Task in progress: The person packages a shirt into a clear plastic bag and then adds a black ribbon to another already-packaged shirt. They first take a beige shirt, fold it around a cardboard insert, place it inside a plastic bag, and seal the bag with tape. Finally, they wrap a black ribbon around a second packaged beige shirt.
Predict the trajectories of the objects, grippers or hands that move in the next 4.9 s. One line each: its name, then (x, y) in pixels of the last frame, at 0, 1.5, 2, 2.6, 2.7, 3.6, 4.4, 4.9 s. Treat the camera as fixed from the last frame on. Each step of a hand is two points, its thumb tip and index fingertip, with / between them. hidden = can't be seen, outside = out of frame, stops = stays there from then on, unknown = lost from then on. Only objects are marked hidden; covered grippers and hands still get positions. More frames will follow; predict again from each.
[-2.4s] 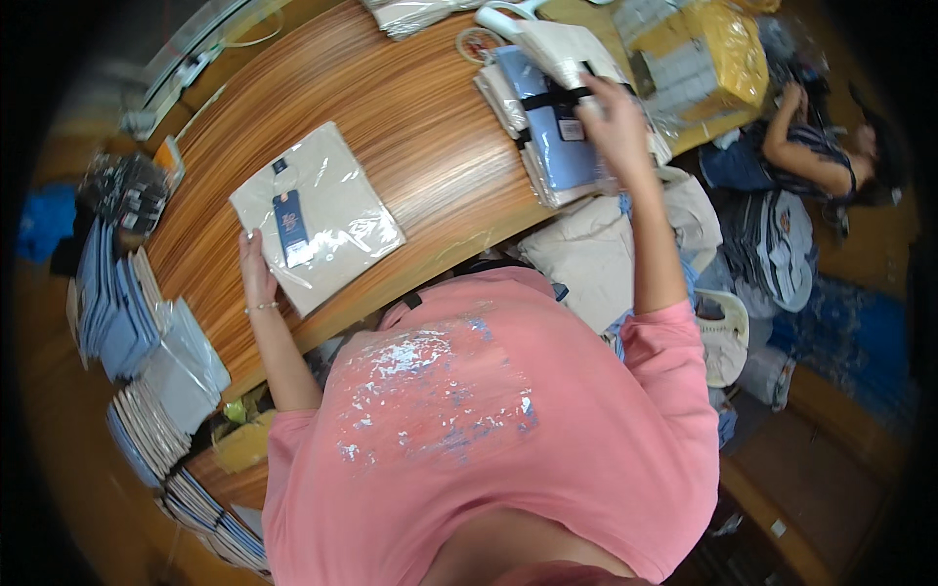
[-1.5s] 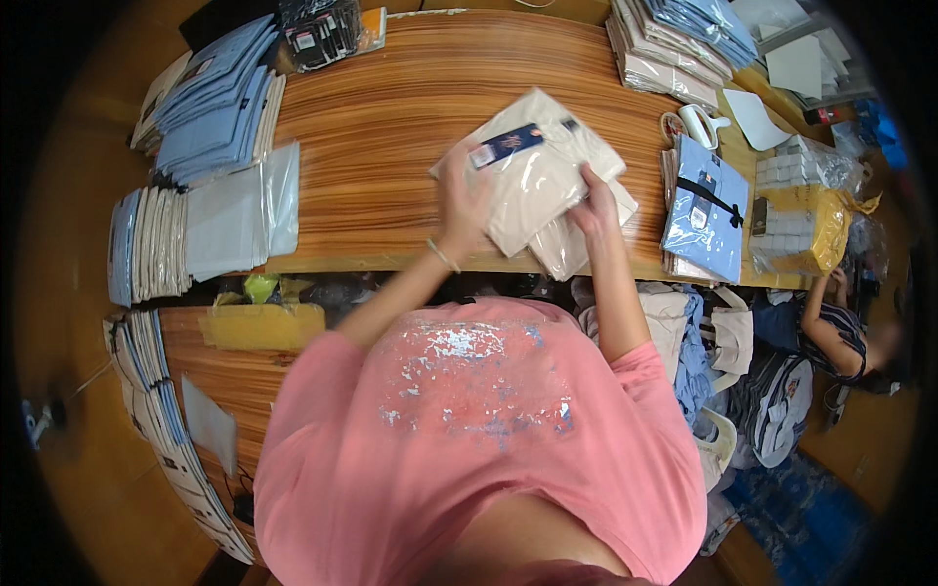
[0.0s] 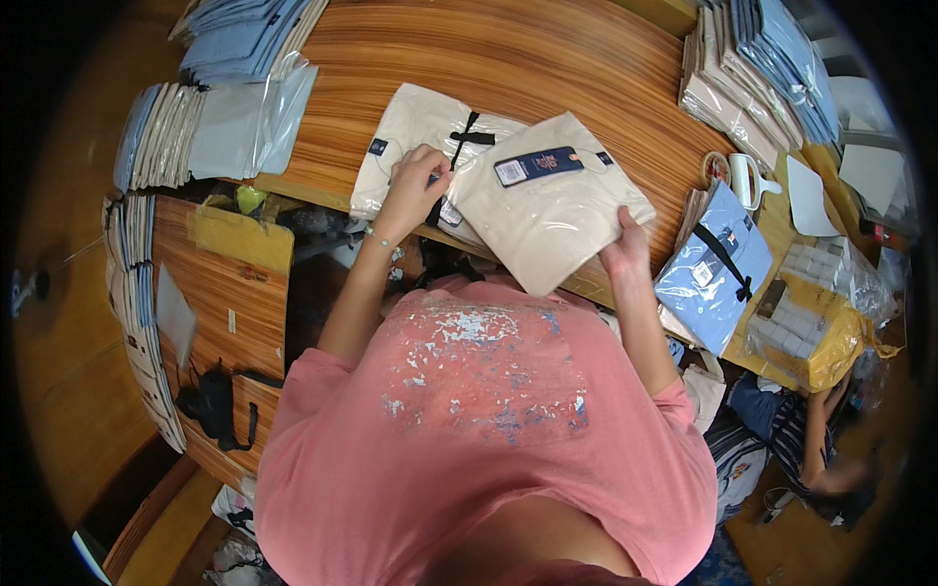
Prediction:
beige shirt in clear plastic bag: (551, 201) (480, 158) (472, 175) (464, 187) (462, 188) (473, 191) (464, 180) (451, 182)
bundle of bagged beige shirts with black ribbon: (427, 151) (385, 167) (405, 184) (435, 190) (433, 189) (445, 188) stops
left hand: (450, 173)/(443, 170) (427, 206)/(418, 201) (362, 175)/(348, 163) (395, 198)/(376, 167) (395, 192)/(382, 164) (425, 147)/(403, 140) (398, 161)/(377, 145) (403, 190)/(372, 163)
right hand: (625, 201)/(602, 191) (457, 201)/(424, 160) (507, 143)/(516, 108) (536, 154)/(557, 141) (517, 140)/(526, 120) (443, 165)/(430, 160) (546, 168)/(559, 156) (510, 216)/(540, 191)

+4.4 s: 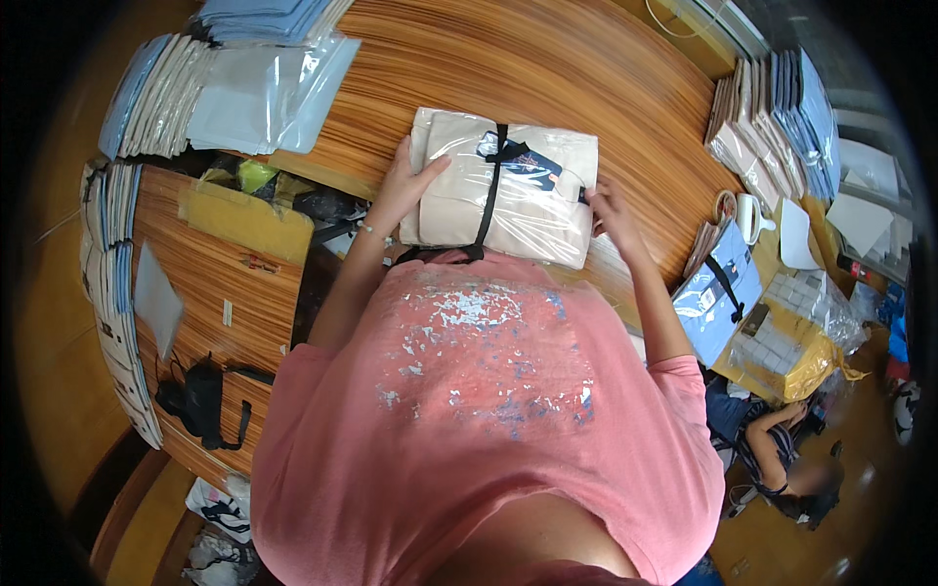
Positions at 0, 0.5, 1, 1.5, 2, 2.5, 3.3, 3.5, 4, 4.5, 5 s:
left hand: (446, 159)/(416, 136) (443, 189)/(410, 156) (459, 185)/(431, 143) (474, 189)/(483, 155) (480, 175)/(485, 139) (498, 174)/(505, 137) (471, 243)/(480, 200) (473, 240)/(484, 201) (470, 240)/(484, 206) (502, 171)/(513, 143) (487, 160)/(484, 125)
right hand: (587, 188)/(596, 176) (549, 229)/(576, 207) (525, 202)/(550, 156) (490, 197)/(500, 162) (512, 185)/(531, 149) (510, 181)/(526, 147) (500, 229)/(490, 216) (508, 233)/(501, 216) (524, 229)/(519, 223) (507, 178)/(524, 147) (529, 180)/(550, 154)

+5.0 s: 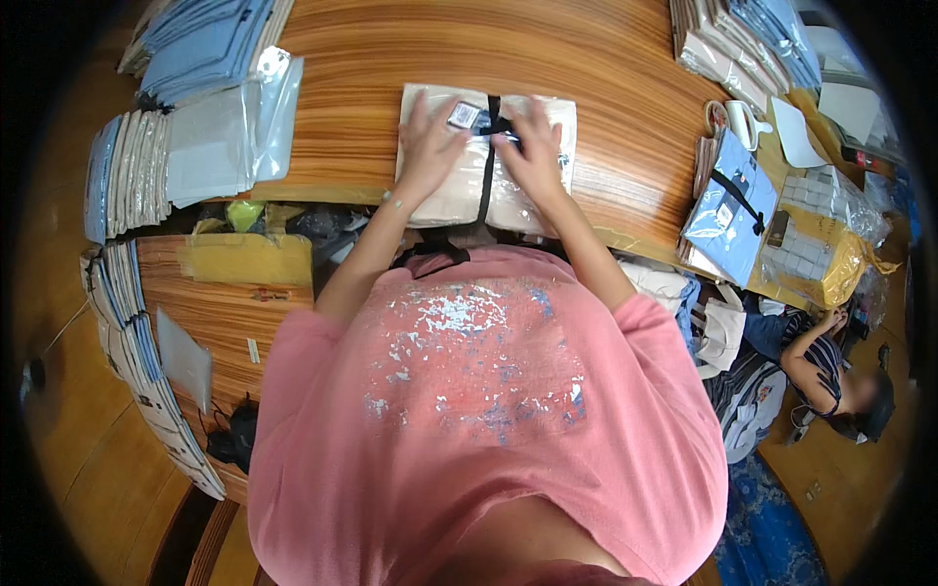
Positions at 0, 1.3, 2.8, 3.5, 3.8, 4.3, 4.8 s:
beige shirt in clear plastic bag: (488, 155) (527, 140) hidden hidden hidden (518, 136) (543, 133)
bundle of bagged beige shirts with black ribbon: (488, 158) (529, 117) (504, 126) (501, 123) (500, 114) (519, 142) (538, 142)
left hand: (459, 132)/(445, 99) (449, 149)/(397, 98) (510, 136)/(500, 97) (422, 109)/(399, 100) (437, 115)/(420, 102) (460, 185)/(490, 167) (506, 101)/(480, 96)
right hand: (506, 139)/(519, 107) (598, 155)/(610, 124) (489, 63)/(490, 66) (583, 76)/(590, 73) (593, 117)/(588, 110) (629, 115)/(622, 103) (593, 156)/(570, 164)

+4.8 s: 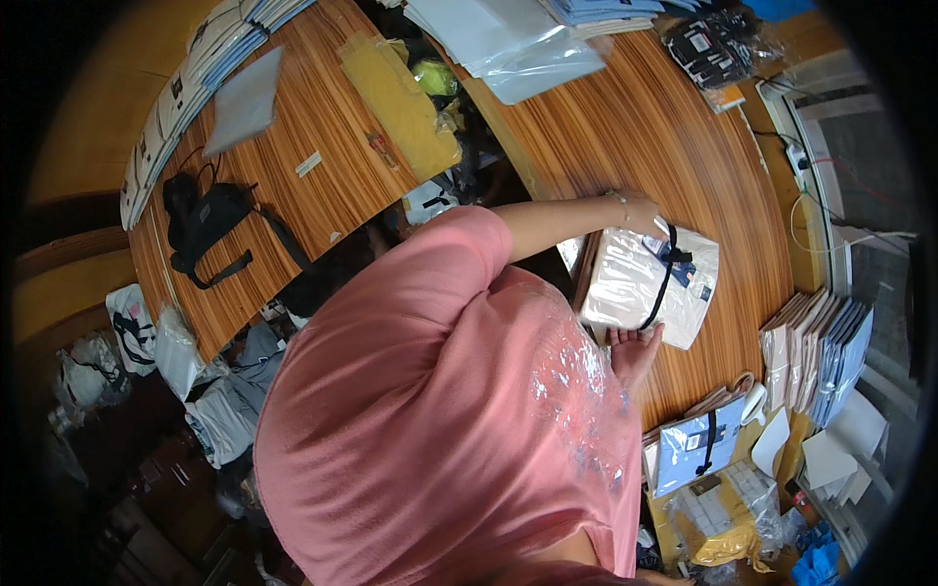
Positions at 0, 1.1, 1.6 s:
beige shirt in clear plastic bag: (652, 281) hidden (682, 268)
bundle of bagged beige shirts with black ribbon: (645, 283) (464, 100) (684, 274)
left hand: (660, 240)/(645, 216) (445, 99)/(483, 113) (638, 177)/(648, 202)
right hand: (663, 326)/(641, 315) (642, 230)/(642, 194) (707, 369)/(706, 337)

